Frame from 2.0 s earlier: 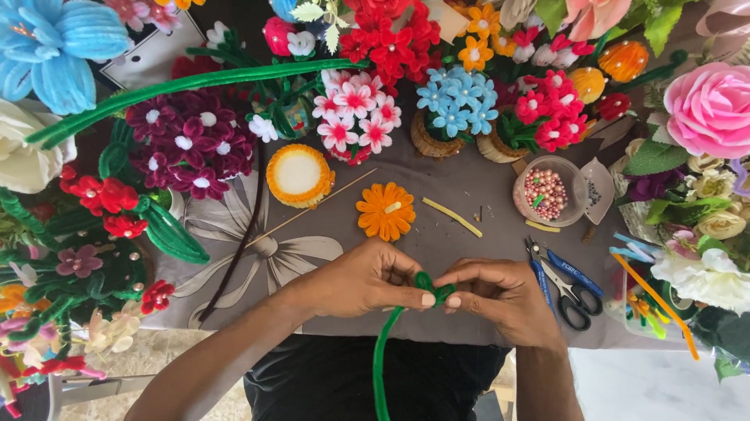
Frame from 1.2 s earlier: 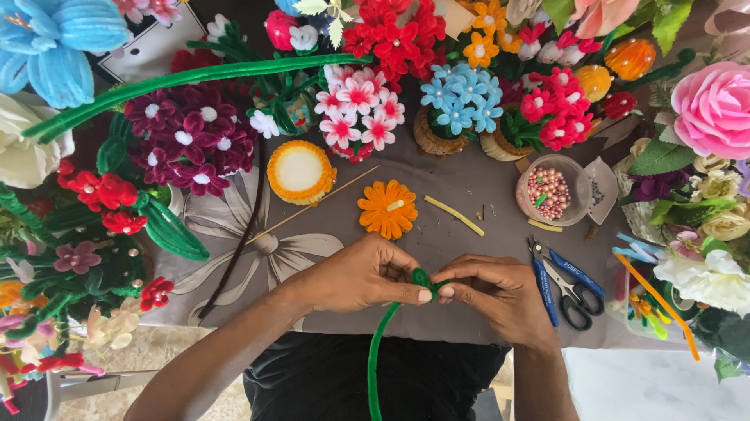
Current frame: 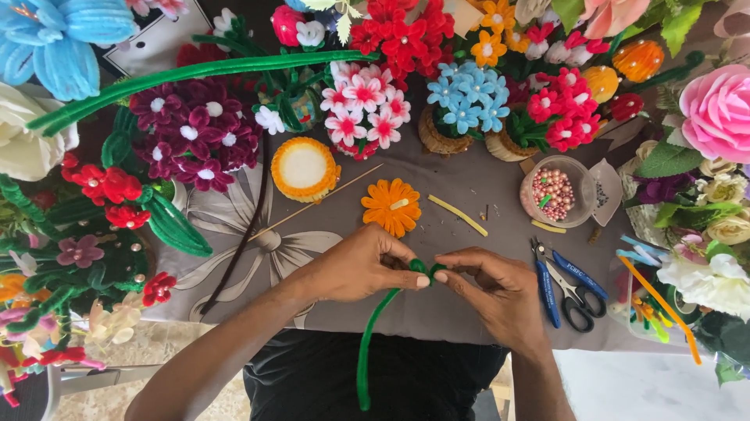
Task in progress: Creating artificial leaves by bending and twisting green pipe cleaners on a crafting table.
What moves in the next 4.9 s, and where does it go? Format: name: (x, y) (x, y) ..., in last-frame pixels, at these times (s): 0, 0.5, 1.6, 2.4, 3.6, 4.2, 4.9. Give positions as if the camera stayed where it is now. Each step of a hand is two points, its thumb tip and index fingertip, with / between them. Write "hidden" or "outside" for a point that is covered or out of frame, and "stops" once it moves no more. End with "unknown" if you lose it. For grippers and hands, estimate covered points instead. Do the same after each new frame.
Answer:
green pipe cleaner: (377, 312) (375, 311) (397, 316) (396, 318) (405, 319) (454, 318) (449, 322)
left hand: (430, 283)/(393, 290) (424, 282)/(400, 290) (426, 280)/(403, 291) (423, 284)/(404, 293) (417, 270)/(411, 283) (433, 267)/(433, 275) (429, 264)/(420, 274)
right hand: (438, 278)/(437, 263) (440, 286)/(437, 252) (435, 277)/(430, 251) (433, 281)/(430, 256) (431, 280)/(427, 282) (437, 288)/(437, 279) (443, 285)/(439, 277)

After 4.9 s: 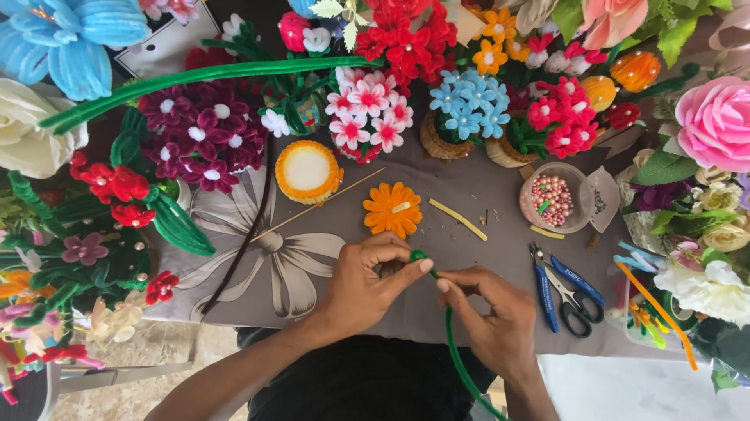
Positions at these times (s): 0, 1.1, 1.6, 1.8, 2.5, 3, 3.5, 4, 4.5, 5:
green pipe cleaner: (449, 322) (456, 330) (433, 308) (432, 303) (425, 288) (421, 303) (412, 298) (441, 264) (439, 263) (434, 262)
left hand: (430, 264)/(420, 274) (442, 269)/(429, 282) (444, 273)/(444, 275) (444, 260)/(446, 261) (449, 250)/(449, 246) (451, 276)/(445, 234) (436, 264)/(450, 275) (432, 266)/(437, 274) (430, 263)/(436, 267) (427, 260)/(431, 264)
right hand: (443, 285)/(439, 278) (459, 295)/(460, 293) (455, 287)/(454, 270) (454, 279)/(453, 265) (445, 274)/(446, 268) (454, 269)/(450, 277) (459, 262)/(456, 266) (452, 264)/(447, 262) (448, 260)/(444, 264) (446, 261)/(440, 262)

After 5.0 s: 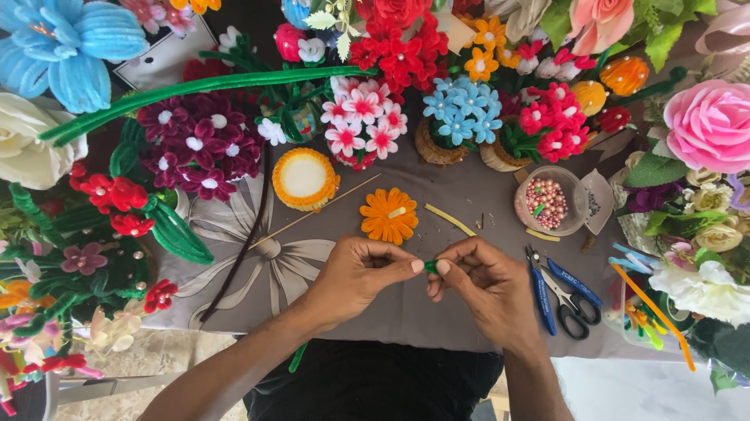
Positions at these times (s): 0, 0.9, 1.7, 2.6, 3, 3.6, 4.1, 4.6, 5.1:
green pipe cleaner: (430, 267) (427, 272) (424, 271) (425, 270) (384, 262) (381, 267) (381, 271) (393, 294) (375, 283)
left hand: (422, 265)/(427, 269) (421, 271)/(421, 271) (419, 271)/(418, 270) (417, 270)/(416, 268) (421, 271)/(420, 273) (420, 280)/(423, 281) (429, 281)/(427, 288) (418, 289)/(423, 286) (419, 281)/(416, 290)
right hand: (441, 266)/(436, 267) (433, 290)/(431, 262) (435, 292)/(436, 270) (436, 288)/(439, 261) (432, 284)/(431, 266) (430, 286)/(434, 272) (435, 283)/(440, 280) (433, 287)/(428, 292) (428, 293)/(429, 281)

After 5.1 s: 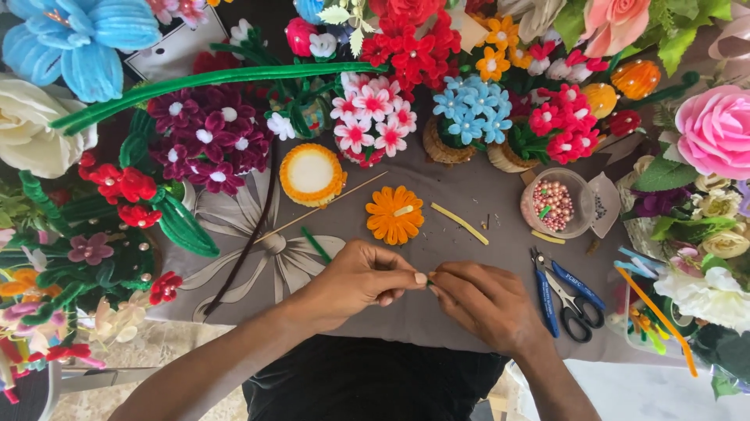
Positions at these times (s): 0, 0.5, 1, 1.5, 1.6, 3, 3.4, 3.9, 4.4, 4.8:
green pipe cleaner: (381, 281) (394, 285) (391, 282) (388, 276) (389, 277) (378, 315) (412, 305) (434, 280) (484, 295) (472, 287)
left hand: (426, 280)/(422, 289) (424, 279)/(430, 274) (426, 276)/(430, 277) (421, 270)/(426, 281) (423, 271)/(427, 282) (429, 276)/(430, 283) (428, 259)/(431, 252) (424, 249)/(425, 257) (423, 252)/(425, 262) (425, 257)/(417, 278)
right hand: (434, 292)/(436, 280) (437, 274)/(434, 283) (439, 272)/(435, 283) (440, 287)/(435, 250) (436, 286)/(430, 257) (440, 279)/(438, 253) (415, 288)/(418, 280) (433, 286)/(427, 284) (445, 276)/(444, 270) (441, 274)/(447, 263)

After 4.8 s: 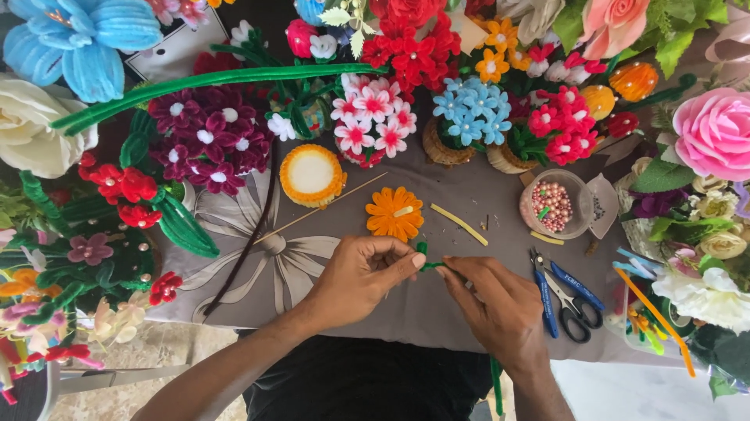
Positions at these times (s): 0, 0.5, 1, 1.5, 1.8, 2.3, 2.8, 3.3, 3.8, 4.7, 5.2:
green pipe cleaner: (471, 288) (475, 294) (470, 297) (431, 308) (418, 310) (391, 308) (385, 311) (382, 308) (387, 307) (371, 320) (381, 310)
left hand: (424, 258)/(416, 279) (428, 265)/(420, 284) (431, 273)/(421, 285) (427, 266)/(422, 279) (428, 265)/(421, 280) (428, 257)/(422, 275) (428, 259)/(429, 269) (427, 262)/(428, 273) (426, 263)/(420, 278) (429, 278)/(423, 290) (430, 270)/(418, 285)
right hand: (440, 275)/(446, 264) (441, 267)/(447, 253) (443, 270)/(448, 252) (438, 261)/(442, 254) (438, 261)/(439, 257) (440, 264)/(436, 251) (437, 262)/(434, 252) (437, 256)/(436, 254) (441, 256)/(436, 254) (441, 280)/(438, 274) (437, 282)/(435, 268)

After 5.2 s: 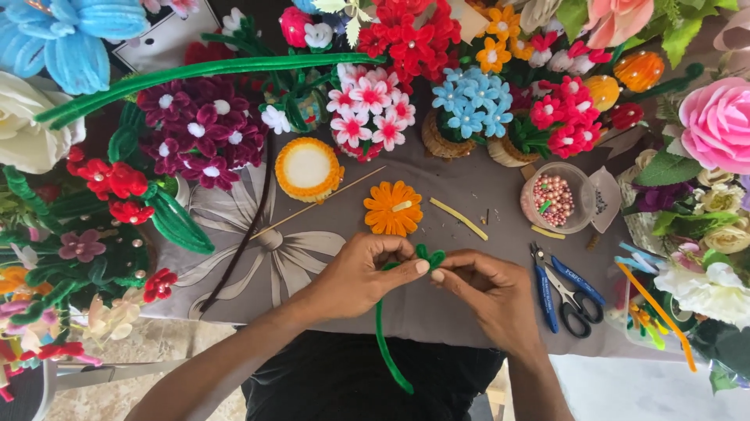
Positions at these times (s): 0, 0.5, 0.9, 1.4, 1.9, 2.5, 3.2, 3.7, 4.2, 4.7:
green pipe cleaner: (379, 306) (372, 311) (368, 308) (368, 308) (364, 305) (385, 294) (387, 278) (376, 296) (361, 304) (365, 307)
left hand: (428, 265)/(416, 281) (431, 276)/(422, 292) (428, 281)/(418, 293) (427, 276)/(418, 288) (428, 278)/(421, 286) (424, 273)/(415, 278) (419, 267)/(418, 273) (422, 263)/(411, 276) (424, 278)/(411, 288) (424, 272)/(421, 283)
right hand: (436, 277)/(433, 263) (439, 289)/(435, 265) (438, 292)/(436, 271) (435, 291)/(431, 270) (435, 286)/(440, 275) (438, 278)/(440, 286) (445, 259)/(443, 272) (441, 271)/(432, 247) (436, 279)/(426, 273) (437, 274)/(429, 267)

